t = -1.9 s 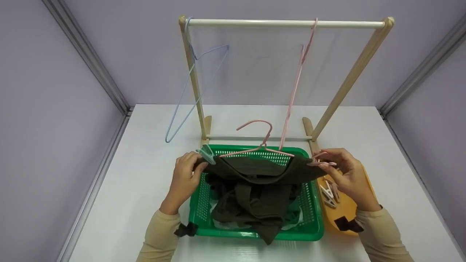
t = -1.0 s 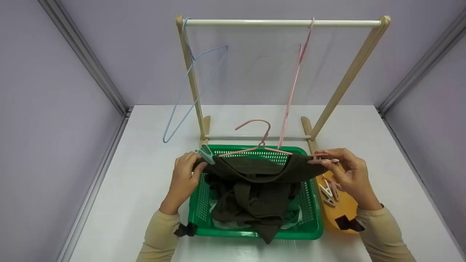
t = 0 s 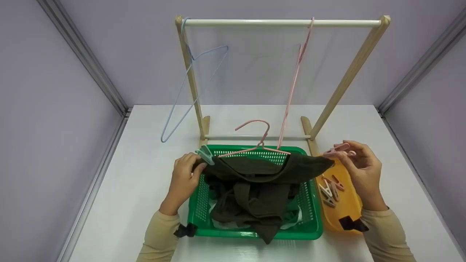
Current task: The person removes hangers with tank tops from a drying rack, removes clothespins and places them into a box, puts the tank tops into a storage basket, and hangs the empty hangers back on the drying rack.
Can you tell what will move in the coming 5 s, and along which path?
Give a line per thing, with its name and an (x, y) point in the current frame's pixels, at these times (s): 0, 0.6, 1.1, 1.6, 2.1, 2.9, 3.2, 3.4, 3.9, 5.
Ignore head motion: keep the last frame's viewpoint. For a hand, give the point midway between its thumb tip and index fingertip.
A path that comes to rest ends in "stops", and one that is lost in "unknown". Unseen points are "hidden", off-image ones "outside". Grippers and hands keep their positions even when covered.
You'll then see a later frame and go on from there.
pink clothespin: (338, 152) (344, 151) (344, 152) (340, 156) (335, 164) (326, 177) stops
right hand: (339, 148) (346, 146) (345, 147) (337, 149) (330, 154) (322, 168) (324, 167) (325, 166) (328, 167) (332, 155)

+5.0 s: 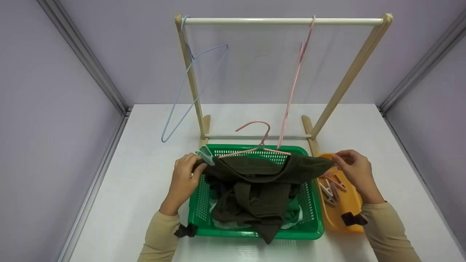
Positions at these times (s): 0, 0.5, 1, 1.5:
right hand: (333, 154) (329, 150) (306, 152) unknown

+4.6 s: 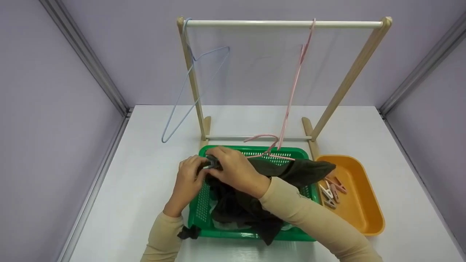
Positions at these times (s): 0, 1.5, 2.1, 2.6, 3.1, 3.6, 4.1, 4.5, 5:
dark olive tank top: (250, 200) (250, 200) (249, 202) (250, 203) (250, 203) (250, 199) (252, 195) (253, 191) (255, 190)
mint green clothespin: (210, 162) (212, 168) (212, 169) (217, 174) (223, 179) (239, 178) (251, 178) (263, 173) (287, 164)
right hand: (208, 161) (210, 167) (210, 171) (216, 174) (221, 177) (235, 179) (247, 178) (260, 173) (284, 164)

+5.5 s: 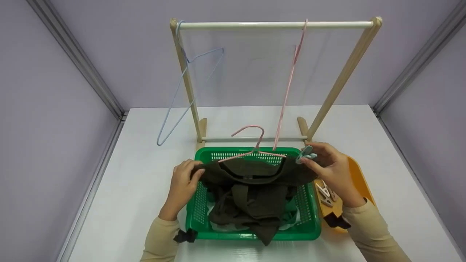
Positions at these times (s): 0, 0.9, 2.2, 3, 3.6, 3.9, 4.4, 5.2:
mint green clothespin: (306, 154) (331, 149) hidden hidden hidden hidden hidden hidden
right hand: (305, 152) (328, 145) (322, 165) (324, 167) (327, 160) (328, 155) (323, 151) (303, 164)

